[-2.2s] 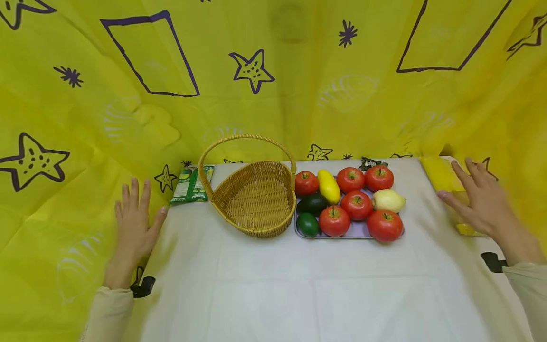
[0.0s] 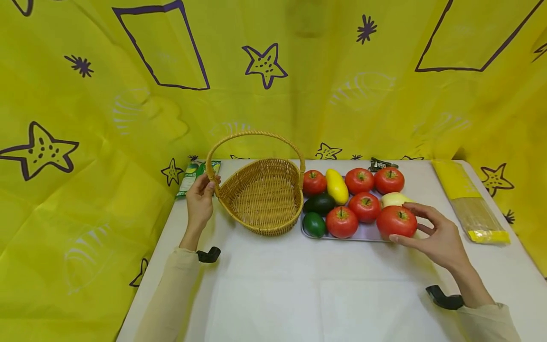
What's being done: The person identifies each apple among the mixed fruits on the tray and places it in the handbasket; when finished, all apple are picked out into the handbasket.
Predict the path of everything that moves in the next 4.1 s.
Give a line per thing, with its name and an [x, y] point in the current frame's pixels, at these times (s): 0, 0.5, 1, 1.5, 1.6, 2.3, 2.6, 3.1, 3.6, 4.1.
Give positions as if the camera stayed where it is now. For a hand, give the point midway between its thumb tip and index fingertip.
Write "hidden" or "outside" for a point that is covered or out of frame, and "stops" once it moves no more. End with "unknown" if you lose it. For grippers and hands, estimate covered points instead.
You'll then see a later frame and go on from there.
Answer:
red apple: [397, 222] [359, 205] [315, 196] [276, 194] [269, 193] [253, 178] [251, 178] [251, 182] stops
right hand: [403, 222] [365, 202] [319, 194] [277, 193] [272, 192] [255, 178] [254, 177] [255, 182] stops

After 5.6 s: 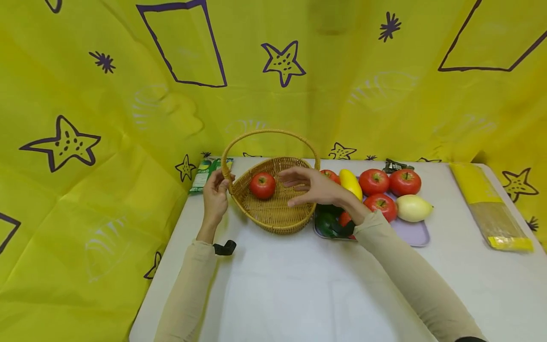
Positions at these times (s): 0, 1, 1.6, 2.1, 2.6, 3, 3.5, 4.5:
red apple: [347, 220] [347, 220] [358, 222] [361, 223] [361, 224] [361, 221] [351, 211] [305, 193]
right hand: [288, 189] [361, 222] [358, 225] [357, 225] [359, 227] [360, 221] [350, 209] [304, 189]

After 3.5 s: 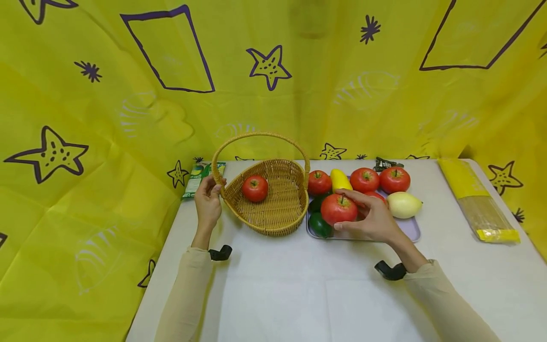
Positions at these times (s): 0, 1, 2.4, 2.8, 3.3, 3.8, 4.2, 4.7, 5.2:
red apple: [338, 210] [294, 194] [271, 167] [274, 167] [275, 172] [275, 175] [274, 177] stops
right hand: [340, 209] [294, 190] [270, 163] [274, 165] [275, 170] [275, 174] stops

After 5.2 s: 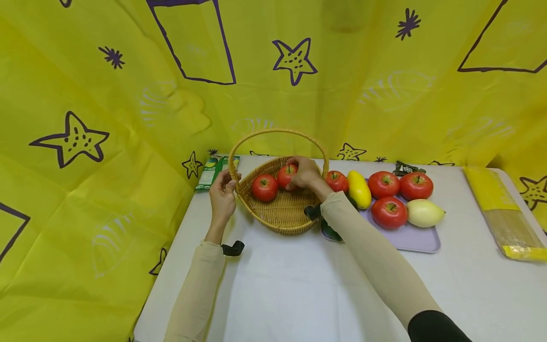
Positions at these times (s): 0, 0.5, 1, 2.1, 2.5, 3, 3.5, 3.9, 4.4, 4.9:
right hand: [291, 174] [289, 173] [288, 174] [378, 196] [391, 203] [389, 207] [390, 210] [393, 214] [387, 218] [385, 211]

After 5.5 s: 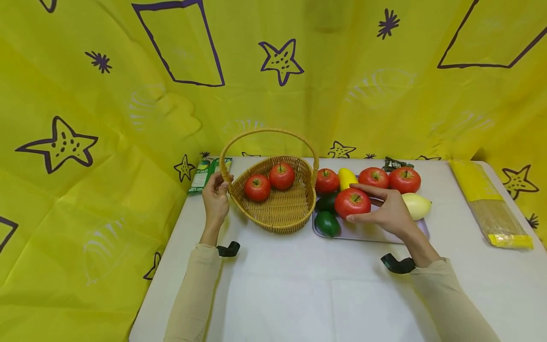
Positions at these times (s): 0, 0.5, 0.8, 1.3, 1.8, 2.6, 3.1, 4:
red apple: [352, 204] [322, 200] [304, 199] [283, 194] [267, 195] [263, 205] [265, 207] [266, 209]
right hand: [355, 200] [324, 197] [306, 196] [283, 193] [270, 194] [264, 204] stops

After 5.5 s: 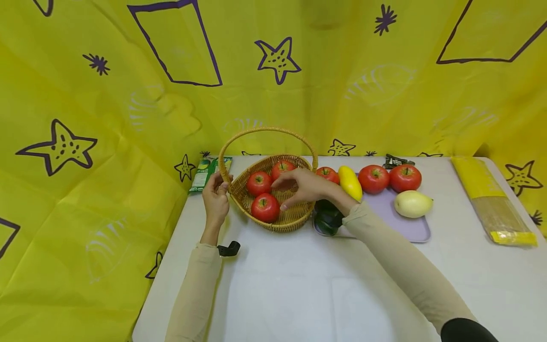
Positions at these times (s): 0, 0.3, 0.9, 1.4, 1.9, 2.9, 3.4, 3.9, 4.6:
red apple: [405, 179] [405, 179] [405, 179] [405, 179] [405, 179] [404, 178] [412, 172] [413, 166] [376, 181]
right hand: [281, 199] [303, 197] [378, 163] [413, 163] [414, 171] [412, 175] [419, 165] [422, 162] [386, 178]

